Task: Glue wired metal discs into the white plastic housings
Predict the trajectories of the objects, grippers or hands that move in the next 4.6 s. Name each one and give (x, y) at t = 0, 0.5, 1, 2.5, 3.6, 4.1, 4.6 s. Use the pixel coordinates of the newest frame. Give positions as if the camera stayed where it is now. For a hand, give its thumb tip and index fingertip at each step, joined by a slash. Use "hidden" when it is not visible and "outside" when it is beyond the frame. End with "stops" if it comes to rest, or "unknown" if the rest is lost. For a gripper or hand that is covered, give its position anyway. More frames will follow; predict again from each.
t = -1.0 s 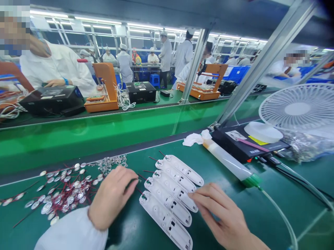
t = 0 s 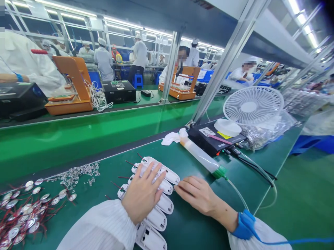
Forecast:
left hand: (165, 188)/(167, 173) (165, 189)/(167, 173) (165, 189)/(167, 174) (99, 186)/(101, 191) (167, 185)/(171, 171) stops
right hand: (181, 194)/(174, 191) (179, 198)/(170, 193) (185, 192)/(172, 187) (171, 187)/(165, 182) (184, 185)/(177, 185) (181, 186)/(178, 188) (181, 187)/(178, 186)

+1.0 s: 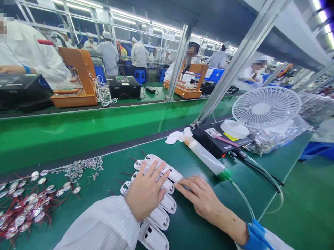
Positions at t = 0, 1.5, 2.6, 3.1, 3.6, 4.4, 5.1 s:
left hand: (168, 187)/(171, 172) (103, 181)/(105, 186) (171, 184)/(174, 170) stops
right hand: (189, 192)/(175, 186) (176, 186)/(170, 181) (188, 185)/(181, 184) (184, 185)/(181, 187) (185, 186)/(181, 185) stops

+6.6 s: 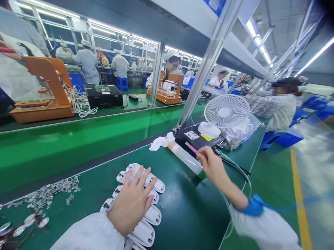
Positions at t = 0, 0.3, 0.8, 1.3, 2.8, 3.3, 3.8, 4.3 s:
pink tweezers: (192, 148) (173, 195) (170, 194) (169, 192) (169, 226) (168, 226) (167, 225) (164, 245)
left hand: (151, 193)/(158, 179) (150, 193)/(158, 179) (153, 193)/(158, 179) (154, 194)/(158, 179) (155, 195)/(158, 180) (155, 196)/(158, 180) (155, 196)/(158, 180) (156, 208)/(158, 185)
right hand: (196, 152)/(193, 153) (178, 200)/(172, 194) (177, 198)/(171, 191) (181, 198)/(168, 193) (180, 234)/(169, 221) (179, 234)/(168, 221) (184, 235)/(166, 222) outside/(166, 241)

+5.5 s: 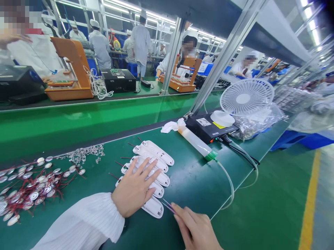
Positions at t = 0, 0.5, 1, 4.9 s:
pink tweezers: (169, 207) (169, 218) (167, 217) (140, 217)
left hand: (158, 189)/(163, 171) (158, 189)/(163, 171) (158, 189)/(162, 171) outside
right hand: (179, 214)/(169, 204) (179, 227)/(170, 215) (177, 241)/(169, 216) (143, 213)/(138, 221)

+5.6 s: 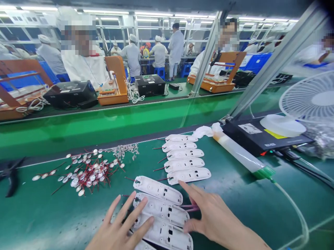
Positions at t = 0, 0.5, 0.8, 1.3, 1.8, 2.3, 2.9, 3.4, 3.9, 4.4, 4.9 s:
pink tweezers: (190, 208) (197, 224) (197, 220) (189, 221) (193, 214) (166, 197) (179, 196) (177, 191) (178, 197) (201, 238) (197, 238)
white plastic housing with red wire: (162, 233) (162, 228) (160, 227) (154, 229) stops
left hand: (144, 236)/(157, 217) (153, 236)/(161, 213) (150, 230)/(160, 213) (146, 232)/(162, 222) (130, 165)/(135, 164) (125, 153)/(127, 156) (124, 155)/(123, 158) (148, 170)/(149, 168) (158, 196)/(165, 192) (172, 226)/(183, 201) (172, 226)/(183, 202)
right hand: (185, 225)/(176, 182) (195, 241)/(182, 200) (189, 230)/(179, 196) (186, 218)/(175, 205) (187, 208)/(180, 209) (170, 195)/(159, 189) (177, 192)/(167, 190) (168, 184)/(161, 184) (169, 192)/(164, 197) (198, 214)/(187, 211) (193, 218)/(185, 213)

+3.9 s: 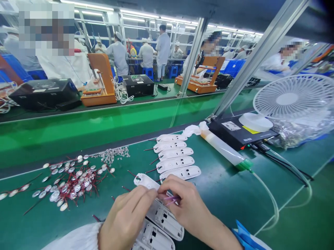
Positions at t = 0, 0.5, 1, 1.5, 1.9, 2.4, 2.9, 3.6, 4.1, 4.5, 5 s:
pink tweezers: (171, 199) (195, 236) (191, 236) (192, 232) (196, 226) (188, 224) (192, 232) (205, 216) (203, 219) (206, 218) outside
left hand: (151, 201)/(159, 196) (167, 228)/(176, 201) (167, 229)/(176, 202) (168, 229)/(175, 201) (167, 228)/(175, 202) (169, 230)/(175, 201) (169, 231)/(174, 202) (168, 228)/(171, 196) (150, 186)/(148, 194) (149, 181)/(147, 192) (163, 216)/(160, 220)
right hand: (163, 195)/(157, 201) (191, 213)/(181, 211) (187, 218)/(179, 213) (187, 212)/(177, 208) (192, 203)/(182, 205) (181, 205)/(182, 209) (185, 211)/(181, 211) (193, 194)/(187, 194) (188, 200)/(183, 200) (192, 197)/(186, 198) (180, 230)/(167, 226)

